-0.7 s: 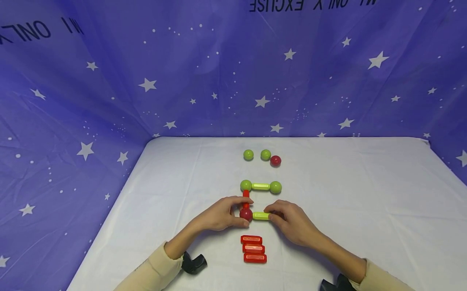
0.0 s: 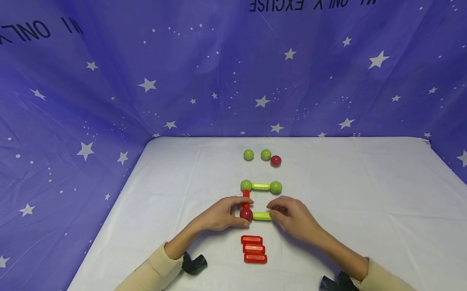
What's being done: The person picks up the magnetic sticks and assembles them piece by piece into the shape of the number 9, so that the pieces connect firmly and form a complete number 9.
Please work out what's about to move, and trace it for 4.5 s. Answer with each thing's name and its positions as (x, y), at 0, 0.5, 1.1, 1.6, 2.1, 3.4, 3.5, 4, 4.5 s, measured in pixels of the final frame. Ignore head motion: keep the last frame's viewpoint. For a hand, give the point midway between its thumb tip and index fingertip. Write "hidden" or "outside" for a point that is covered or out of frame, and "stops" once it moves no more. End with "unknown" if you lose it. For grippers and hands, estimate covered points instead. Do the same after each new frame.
right hand: (268, 213) (272, 189) (277, 173) (281, 165) (279, 160) stops

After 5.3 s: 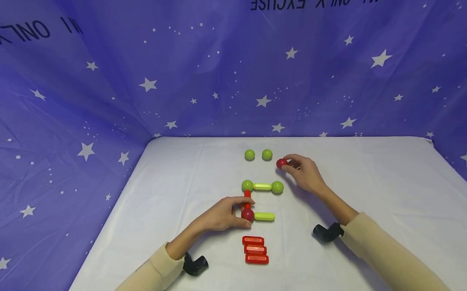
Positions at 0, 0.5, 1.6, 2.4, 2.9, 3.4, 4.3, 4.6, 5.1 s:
dark red magnetic ball: (282, 164) (283, 168) (278, 189) (280, 200) (280, 205) (283, 210) (283, 216) stops
right hand: (283, 164) (284, 168) (278, 192) (281, 203) (281, 208) (284, 212) (283, 218) stops

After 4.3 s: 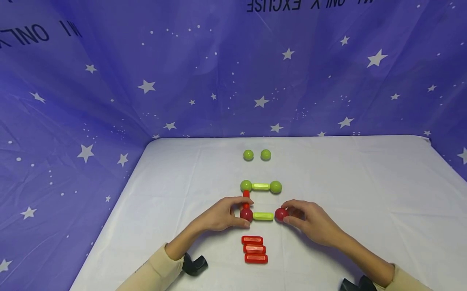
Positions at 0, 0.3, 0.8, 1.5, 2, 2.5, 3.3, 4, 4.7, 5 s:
red magnetic stick: (252, 240) (252, 240) (252, 240) (252, 240) (252, 240) (252, 240) (252, 240) (252, 239) (263, 240) (270, 240)
right hand: (282, 217) (282, 219) (280, 219) (280, 219) (281, 218) (283, 220) (261, 239) (254, 242) (265, 243) (272, 242)

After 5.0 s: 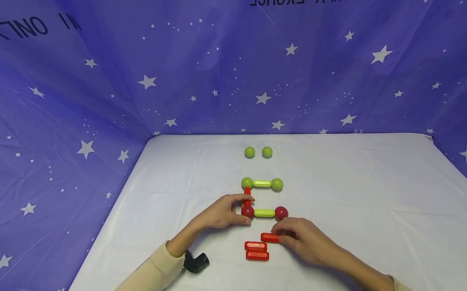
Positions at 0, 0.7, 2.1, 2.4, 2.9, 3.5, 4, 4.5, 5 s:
red magnetic stick: (271, 238) (275, 237) (285, 211) (286, 209) (286, 206) (285, 203) (285, 201) (284, 199) (282, 198)
right hand: (273, 240) (274, 240) (286, 214) (286, 213) (286, 209) (283, 203) (284, 203) (282, 200) (278, 197)

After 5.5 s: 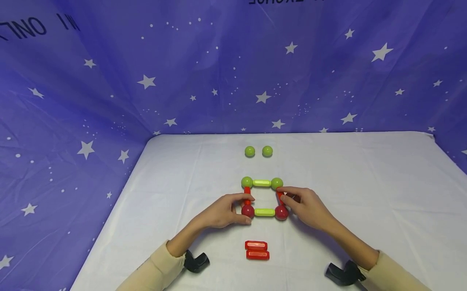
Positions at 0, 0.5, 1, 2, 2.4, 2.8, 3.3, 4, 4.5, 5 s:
right hand: (278, 196) (278, 196) (277, 197) (276, 201) (276, 200) (276, 200) (276, 201) (282, 211) (274, 228) (262, 242)

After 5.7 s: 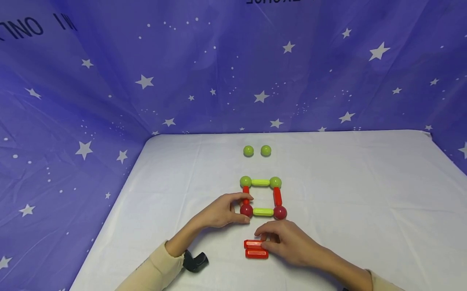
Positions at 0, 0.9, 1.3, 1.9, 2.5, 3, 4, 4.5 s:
red magnetic stick: (255, 244) (275, 241) (276, 241) (279, 243) (282, 238) (285, 236) (285, 247) (283, 243)
right hand: (258, 244) (275, 242) (273, 245) (275, 248) (280, 242) (283, 238) (277, 246) (276, 244)

